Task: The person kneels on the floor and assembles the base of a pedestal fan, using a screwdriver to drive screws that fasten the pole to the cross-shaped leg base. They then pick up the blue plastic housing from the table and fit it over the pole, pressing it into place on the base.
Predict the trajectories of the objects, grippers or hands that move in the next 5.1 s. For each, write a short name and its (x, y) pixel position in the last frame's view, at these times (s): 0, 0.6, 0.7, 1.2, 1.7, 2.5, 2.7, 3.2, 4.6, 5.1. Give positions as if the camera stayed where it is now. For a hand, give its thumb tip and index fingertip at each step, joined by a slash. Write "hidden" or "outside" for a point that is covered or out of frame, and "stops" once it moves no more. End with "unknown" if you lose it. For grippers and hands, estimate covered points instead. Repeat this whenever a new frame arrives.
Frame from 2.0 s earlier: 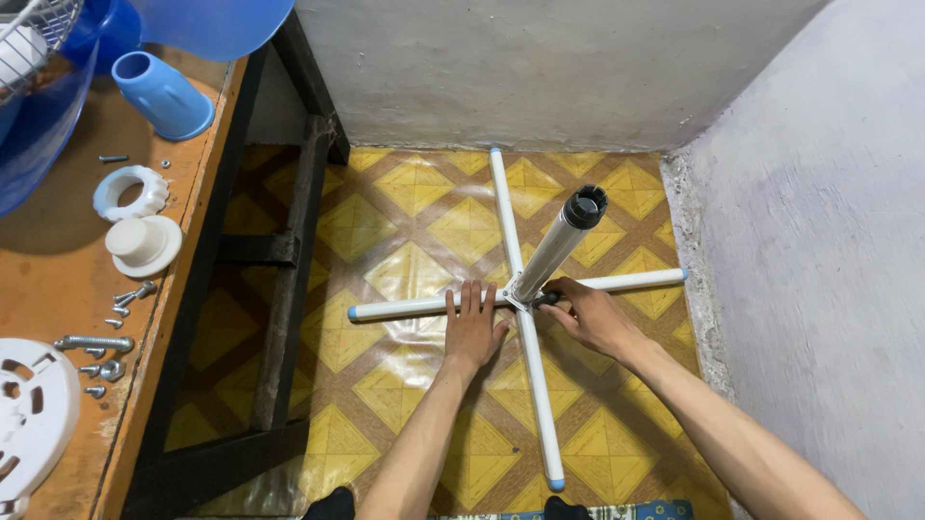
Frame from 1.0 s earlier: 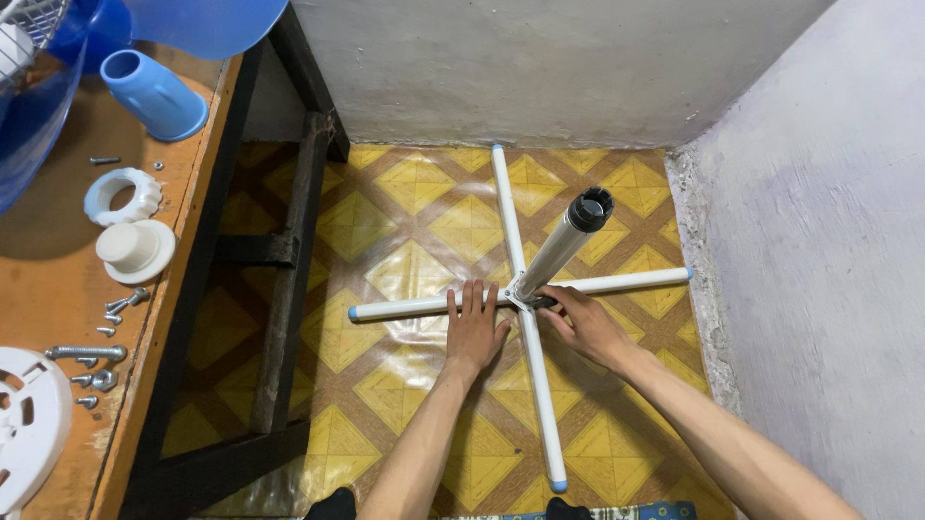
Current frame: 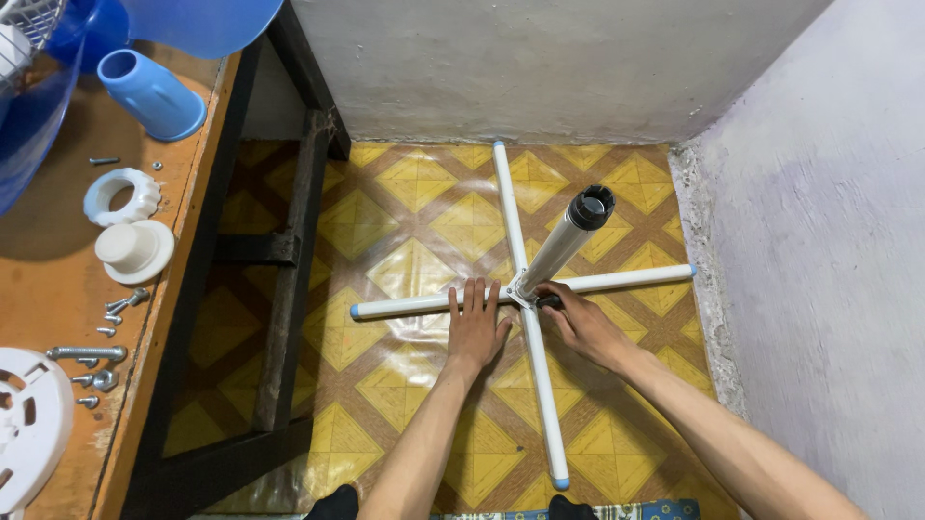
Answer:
right hand: (547, 313)/(542, 287) (543, 304)/(550, 284) (547, 302)/(557, 282) (548, 312)/(553, 291) (552, 298)/(562, 282) (544, 301)/(559, 291) (545, 310)/(554, 292) (542, 309)/(548, 289) stops

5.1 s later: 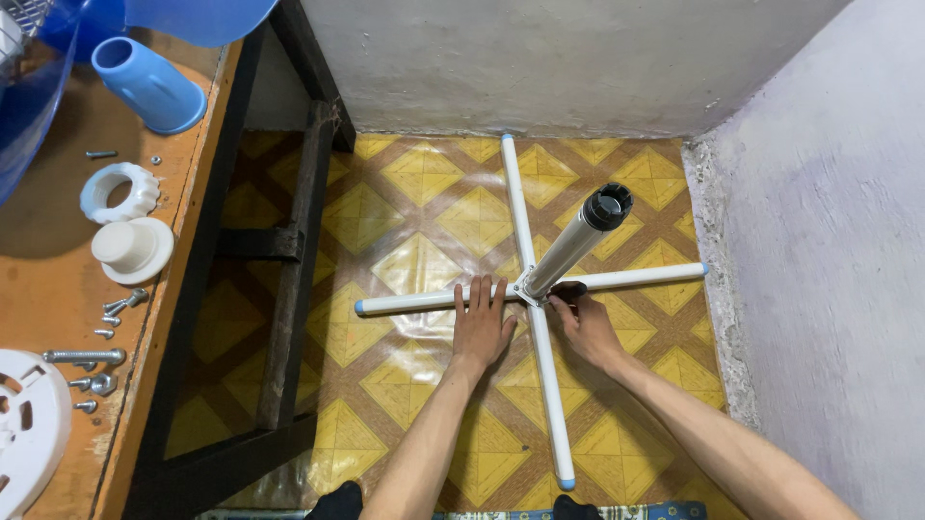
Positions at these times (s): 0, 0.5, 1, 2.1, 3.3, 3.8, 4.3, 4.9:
black-handled screwdriver: (565, 292) (568, 295) (559, 301) (565, 297) (599, 344) (593, 349) (587, 355) (587, 355)
left hand: (515, 317)/(502, 276) (516, 317)/(503, 276) (516, 317)/(502, 277) (516, 315)/(502, 275) (562, 368)/(553, 327) (517, 363)/(513, 308) (500, 340)/(476, 270) (295, 306)/(215, 202)
right hand: (555, 301)/(555, 294) (560, 302)/(560, 295) (548, 310)/(549, 306) (550, 305)/(551, 302) (589, 356)/(605, 322) (545, 347)/(549, 309) (499, 307)/(502, 251) (315, 259)/(280, 168)

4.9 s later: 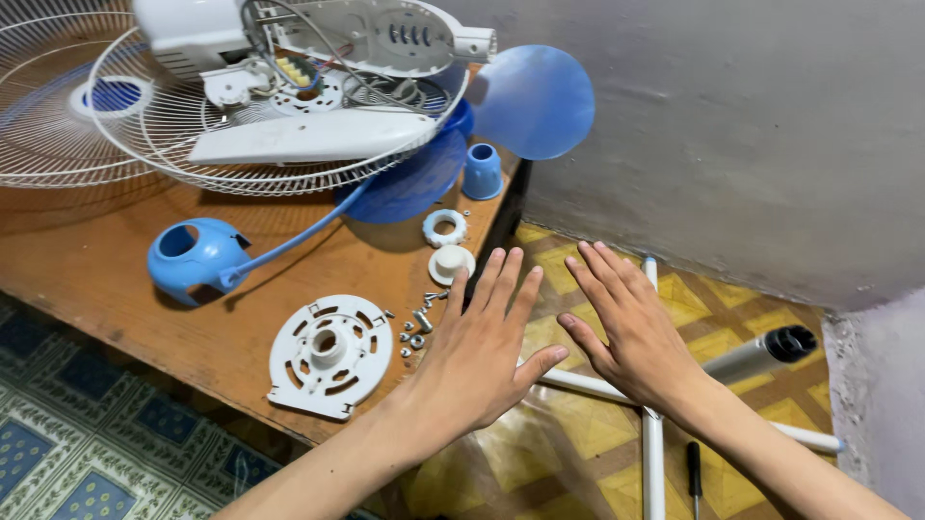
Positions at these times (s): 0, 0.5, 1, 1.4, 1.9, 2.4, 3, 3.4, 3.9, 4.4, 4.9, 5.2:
blue dome-shaped plastic housing: (198, 260) (198, 260) (200, 241) (153, 228) (311, 211) (699, 237) (912, 291) (843, 307) (858, 299) (863, 303) (849, 299) (839, 293)
left hand: (564, 350)/(532, 268) (332, 275)/(287, 200) (181, 246)/(126, 217) (135, 256)/(78, 215) (304, 277)/(229, 181) (688, 311)/(745, 216) (882, 335)/(867, 330) (857, 342)/(852, 363) (864, 340)/(866, 352) (864, 341)/(859, 362) (860, 336)/(856, 359) (852, 322)/(844, 348)
right hand: (567, 322)/(574, 259) (391, 261)/(377, 190) (219, 271)/(206, 216) (178, 259)/(169, 191) (363, 238)/(367, 178) (790, 278)/(784, 195) outside (918, 362)/outside outside (909, 351)/outside (904, 339)/outside (893, 334)/(918, 303)

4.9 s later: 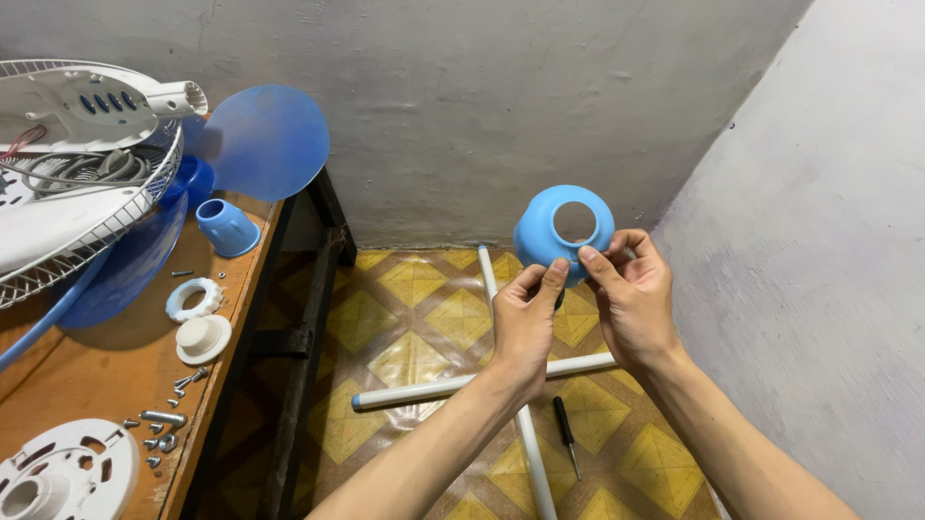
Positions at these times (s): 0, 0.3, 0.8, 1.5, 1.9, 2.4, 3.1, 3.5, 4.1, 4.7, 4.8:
blue dome-shaped plastic housing: (565, 233) (558, 230) (555, 234) (567, 244) (554, 269) (547, 290) (546, 303) (542, 317) (528, 353) (518, 371) (517, 371)
left hand: (563, 262)/(573, 281) (553, 253)/(565, 274) (553, 253)/(554, 247) (566, 271)/(543, 260) (552, 293)/(518, 278) (545, 325)/(520, 267) (539, 339)/(520, 285) (539, 346)/(523, 294) (522, 369)/(516, 323) (509, 391)/(508, 347) (509, 391)/(507, 347)
right hand: (592, 253)/(613, 244) (582, 252)/(598, 221) (584, 274)/(600, 215) (574, 282)/(595, 220) (560, 302)/(581, 245) (551, 329)/(572, 264) (545, 343)/(563, 279) (550, 347)/(562, 290) (536, 370)/(548, 330) (524, 389)/(524, 358) (525, 389)/(523, 358)

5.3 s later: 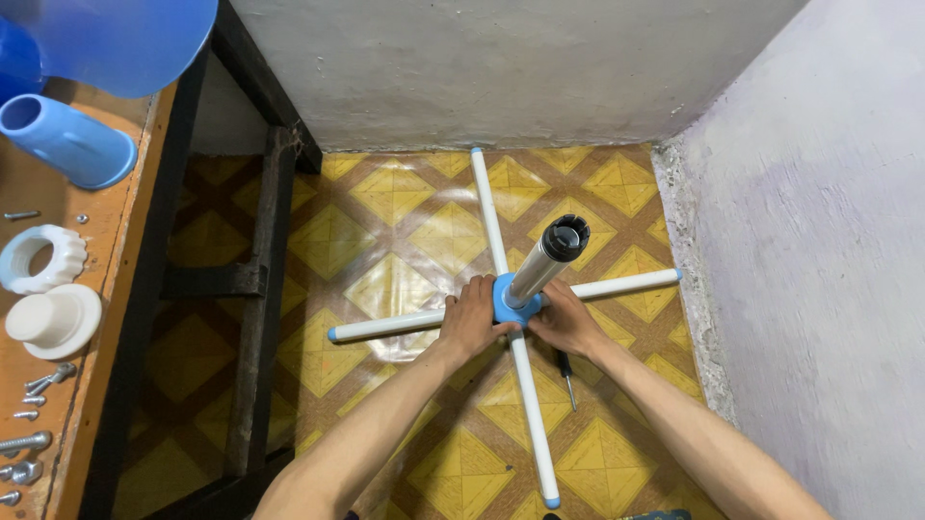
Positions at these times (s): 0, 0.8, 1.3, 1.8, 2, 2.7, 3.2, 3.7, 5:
blue tapered plastic collar: (69, 142) (69, 142) (69, 142) (69, 142) (69, 142) (69, 142) (69, 142) (35, 115) (571, 236)
left hand: (519, 330)/(491, 276) (499, 334)/(491, 285) (492, 340)/(493, 287) (490, 352)/(477, 300) (494, 360)/(480, 302) (344, 369)/(269, 265) (52, 251)/outside (41, 236)/outside (552, 245)/(553, 205)
right hand: (526, 324)/(522, 287) (543, 329)/(539, 296) (546, 352)/(537, 311) (531, 355)/(534, 306) (526, 357)/(533, 303) (362, 310)/(360, 214) (84, 187)/(57, 83) (41, 159)/(8, 53) (551, 271)/(577, 201)

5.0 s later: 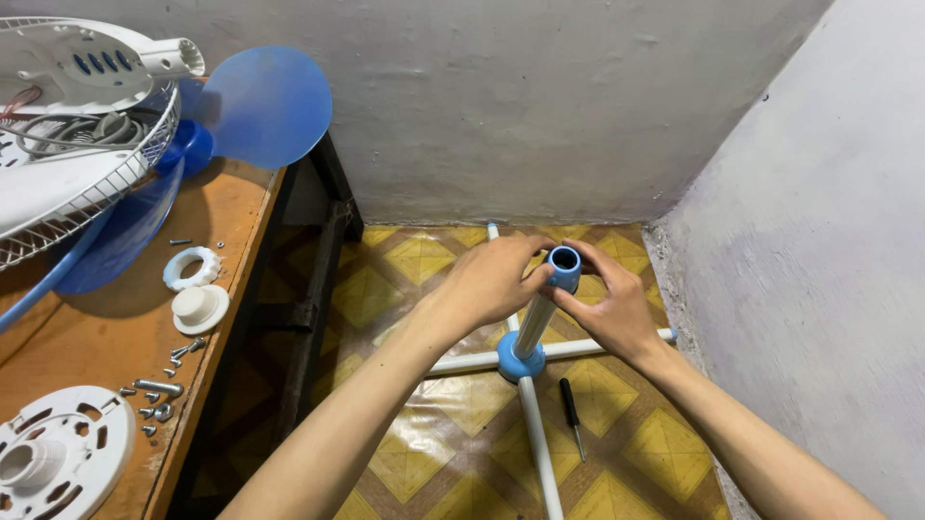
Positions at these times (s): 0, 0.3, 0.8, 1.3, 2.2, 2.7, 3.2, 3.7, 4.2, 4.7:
blue tapered plastic collar: (562, 269) (562, 269) (560, 270) (569, 250) (539, 238) (524, 221) (531, 205) (574, 234) (575, 246) (571, 259)
metal inner extension tube: hidden hidden hidden hidden hidden (560, 256) (571, 237) (573, 227) stops
left hand: (547, 271)/(547, 245) (561, 278)/(558, 242) (555, 277)/(562, 245) (571, 267)/(571, 216) (544, 248)/(536, 205) (526, 231)/(515, 190) (517, 209)/(516, 171) (575, 257)/(572, 191) (580, 264)/(571, 228) (575, 268)/(568, 231)
right hand: (548, 294)/(565, 243) (551, 293)/(567, 243) (547, 292)/(569, 250) (561, 280)/(583, 223) (558, 294)/(560, 267) (561, 272)/(567, 257) (571, 262)/(598, 222) (629, 264)/(639, 183) (586, 272)/(591, 205) (560, 291)/(573, 232)

